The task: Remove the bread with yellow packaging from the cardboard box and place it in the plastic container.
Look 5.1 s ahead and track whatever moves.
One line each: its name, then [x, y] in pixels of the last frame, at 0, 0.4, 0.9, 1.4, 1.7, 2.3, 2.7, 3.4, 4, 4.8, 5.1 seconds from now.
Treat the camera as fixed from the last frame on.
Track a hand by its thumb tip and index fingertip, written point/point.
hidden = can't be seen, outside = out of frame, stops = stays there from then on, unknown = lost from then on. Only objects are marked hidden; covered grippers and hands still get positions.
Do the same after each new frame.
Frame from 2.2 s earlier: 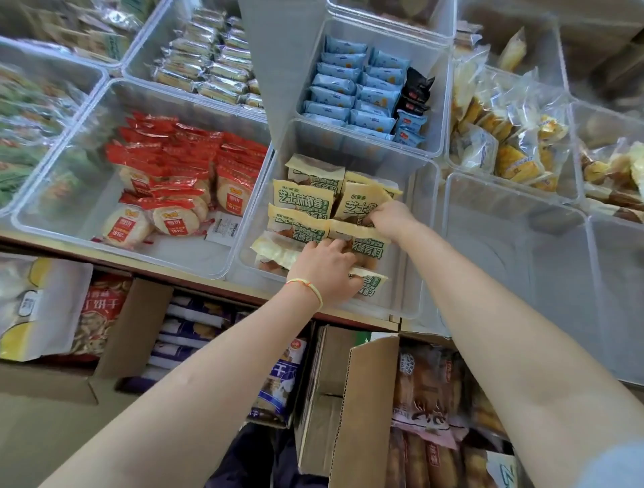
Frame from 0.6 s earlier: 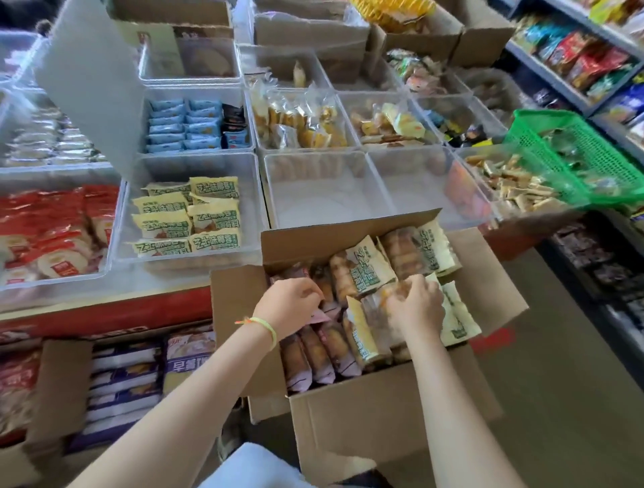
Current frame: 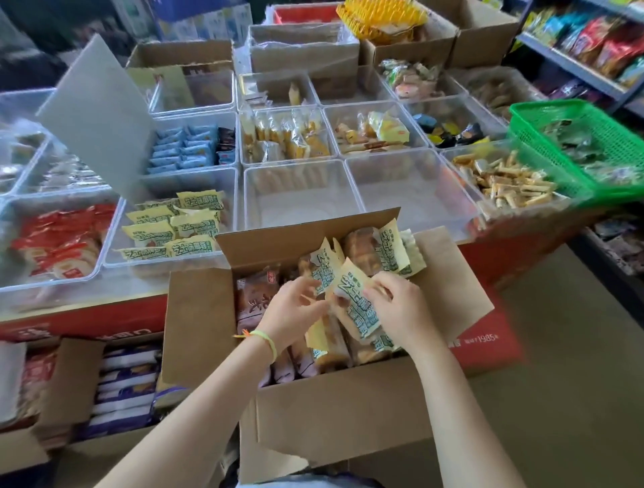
yellow bread packet: [356, 300] [350, 284] [246, 266] [117, 248] [133, 186] [153, 185] [158, 192] [151, 189] [151, 183] stops
yellow bread packet: [327, 342] [327, 342] [327, 342] [327, 342] [327, 342] [327, 342] [327, 342] [327, 342] [327, 342] [319, 327] [270, 291]
left hand: [328, 302]/[324, 286] [348, 286]/[338, 255] [216, 232]/[224, 241] [78, 221]/[83, 227] [99, 217]/[104, 210] [135, 217]/[131, 209] [135, 216]/[131, 209] [136, 216]/[132, 208] [149, 203]/[154, 230] [275, 304]/[280, 313] [262, 290]/[262, 266]
right hand: [367, 287]/[372, 298] [364, 238]/[370, 248] [255, 214]/[249, 218] [99, 226]/[118, 236] [131, 174]/[128, 183] [135, 182]/[153, 169] [148, 194]/[154, 176] [147, 192]/[146, 156] [197, 230]/[190, 228] [324, 318]/[326, 322] [265, 274]/[274, 282]

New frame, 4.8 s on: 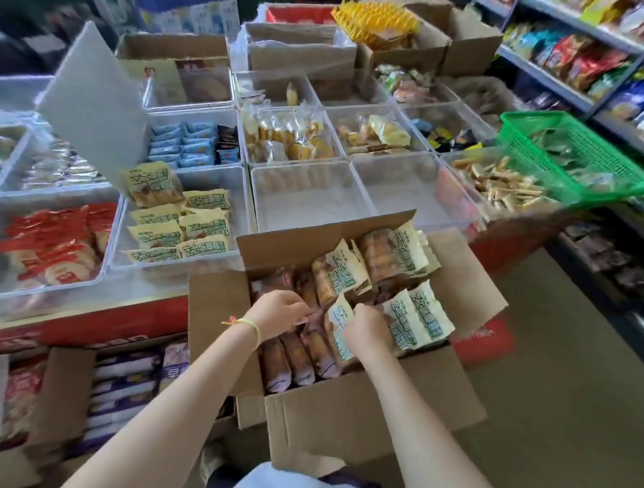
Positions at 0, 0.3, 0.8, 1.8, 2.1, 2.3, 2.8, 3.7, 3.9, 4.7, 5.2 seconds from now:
yellow bread packet: [340, 327] [302, 293] [173, 236] [138, 189] [146, 200] stops
yellow bread packet: [401, 322] [401, 322] [401, 322] [401, 322] [401, 322] [401, 322] [401, 322] [401, 322] [401, 322] [383, 323] [339, 272]
left hand: [304, 306]/[309, 314] [300, 291]/[296, 268] [159, 224]/[158, 225] [141, 239]/[131, 214] [141, 239]/[133, 216] [140, 238]/[130, 212] [144, 239]/[136, 210] [143, 225]/[151, 211] [194, 233]/[209, 235] [345, 312]/[356, 314] [322, 277]/[321, 248]
right hand: [350, 318]/[351, 322] [306, 275]/[315, 283] [169, 216]/[176, 212] [146, 173]/[150, 172] [150, 185]/[153, 183] [143, 201]/[151, 183] [148, 205]/[159, 185] [194, 239]/[179, 237] [234, 264]/[220, 262] [404, 322]/[413, 338] [360, 237]/[354, 237]

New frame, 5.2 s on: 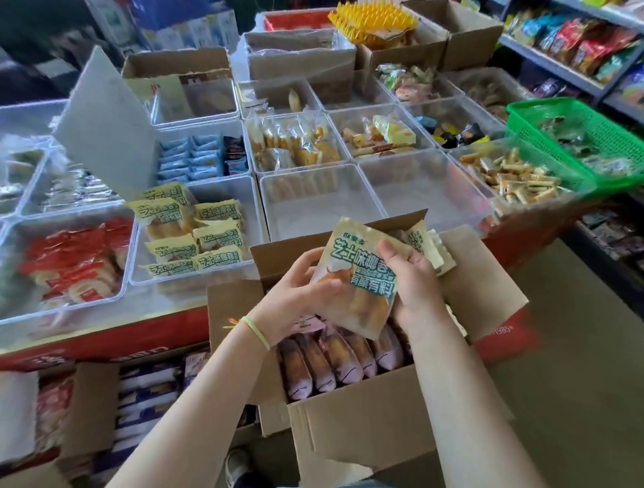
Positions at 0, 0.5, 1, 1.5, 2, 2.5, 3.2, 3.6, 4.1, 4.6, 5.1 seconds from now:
yellow bread packet: [356, 278] [181, 232] [142, 207] [156, 237] [159, 237] [156, 232] stops
yellow bread packet: [441, 311] [441, 311] [441, 311] [441, 311] [441, 311] [441, 311] [427, 320] [378, 282] [185, 248] [151, 251] [165, 254]
left hand: [342, 285]/[338, 256] [156, 230]/[159, 228] [125, 241]/[129, 233] [153, 253]/[140, 236] [152, 250]/[135, 228] [180, 250]/[184, 246] [376, 310]/[388, 315] [379, 275]/[367, 264] [160, 238]/[167, 238] [124, 248]/[127, 250] [143, 250]/[139, 253]
right hand: [377, 243]/[370, 243] [184, 219]/[189, 228] [153, 192]/[159, 195] [159, 244]/[165, 225] [165, 241]/[174, 220] [223, 248]/[215, 246] [448, 326]/[447, 336] [400, 254]/[393, 250] [166, 256]/[184, 244] [152, 260]/[160, 235] [168, 259]/[178, 242]

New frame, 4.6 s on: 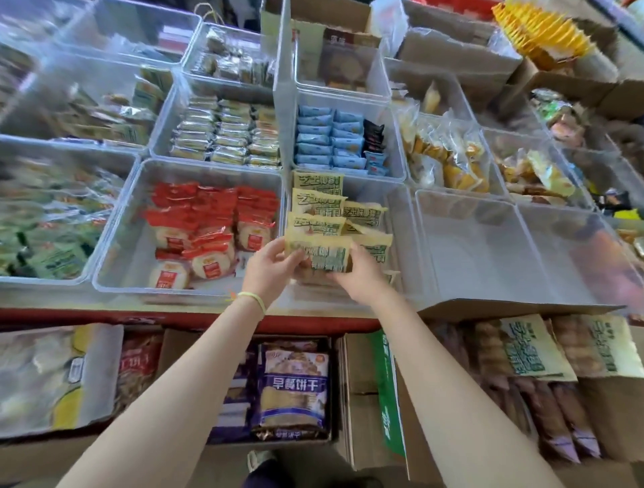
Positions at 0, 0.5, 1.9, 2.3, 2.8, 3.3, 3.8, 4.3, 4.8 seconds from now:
yellow bread packet: [515, 347] [515, 347] [515, 347] [516, 346] [497, 343] [557, 339] [423, 246] [395, 171] [365, 195]
left hand: [304, 251]/[303, 253] [307, 252]/[296, 250] [391, 272]/[390, 283] [518, 355]/[518, 366] [534, 364]/[536, 372] [592, 329]/[581, 322] [427, 224]/[424, 235] [355, 229]/[337, 206] [357, 231]/[340, 215]
right hand: [326, 272]/[334, 242] [329, 269]/[337, 249] [421, 282]/[411, 276] [560, 369]/[569, 355] [551, 351]/[542, 331] [630, 315]/outside [448, 240]/[441, 251] [416, 170]/[414, 174] [387, 183]/[394, 184]

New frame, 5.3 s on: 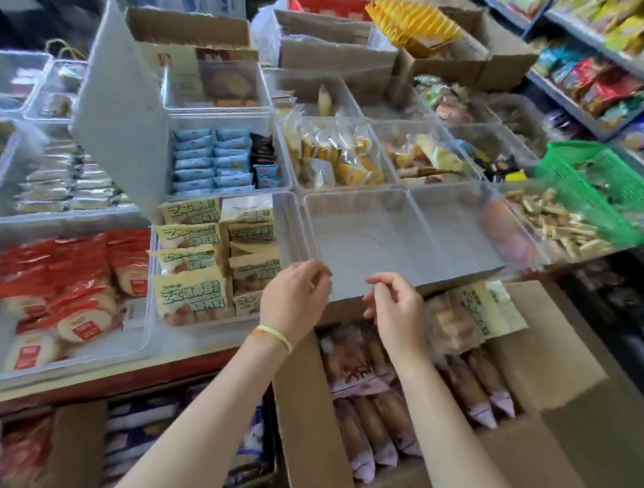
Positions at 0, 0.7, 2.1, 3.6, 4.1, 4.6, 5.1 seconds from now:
yellow bread packet: hidden [404, 329] [267, 218] [251, 230] [244, 224] stops
yellow bread packet: [465, 315] [465, 315] [465, 315] [465, 315] [465, 315] [435, 330] [467, 303]
left hand: [323, 272]/[328, 274] [392, 331]/[399, 337] [224, 220]/[218, 209] [222, 189]/[227, 185] [377, 286]/[388, 290] [424, 315]/[435, 319] [465, 317]/[443, 286]
right hand: [381, 288]/[367, 285] [419, 362]/[425, 353] [281, 204]/[276, 211] [267, 221]/[274, 203] [410, 304]/[400, 297] [460, 339]/[460, 338] [518, 260]/[511, 278]

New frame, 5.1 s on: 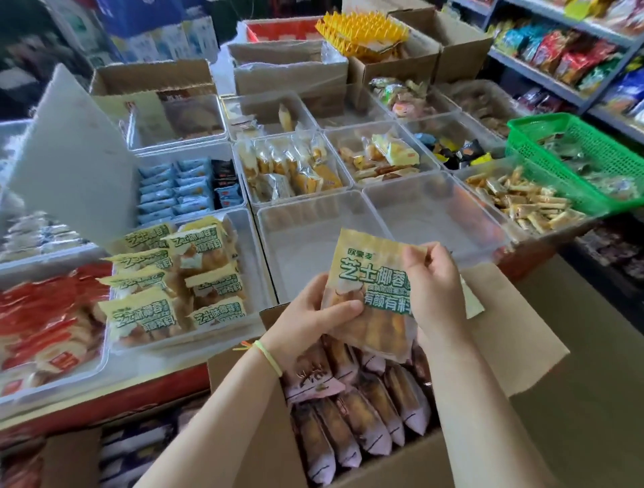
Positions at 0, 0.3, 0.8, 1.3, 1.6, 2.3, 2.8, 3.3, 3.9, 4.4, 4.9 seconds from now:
yellow bread packet: [372, 292] [248, 257] [213, 256] [207, 270] [199, 259] [206, 275] [202, 284] stops
yellow bread packet: [470, 300] [470, 300] [470, 300] [470, 300] [470, 300] [470, 300] [470, 300] [436, 304] [418, 312] [303, 273] [207, 276]
left hand: [361, 305]/[355, 278] [217, 256]/[223, 238] [169, 282]/[156, 270] [207, 292]/[206, 303] [219, 283]/[206, 273] [223, 286]/[210, 273] [348, 281]/[350, 285] [406, 311]/[413, 316] [399, 310]/[381, 278] [288, 286]/[289, 260] [155, 284]/[185, 300]
right hand: [405, 243]/[408, 262] [252, 235]/[259, 243] [203, 239]/[205, 238] [206, 252]/[207, 252] [205, 240]/[192, 240] [242, 246]/[234, 245] [381, 297]/[382, 275] [451, 310]/[472, 306] [432, 302]/[450, 309] [300, 238]/[307, 246] [208, 254]/[201, 261]

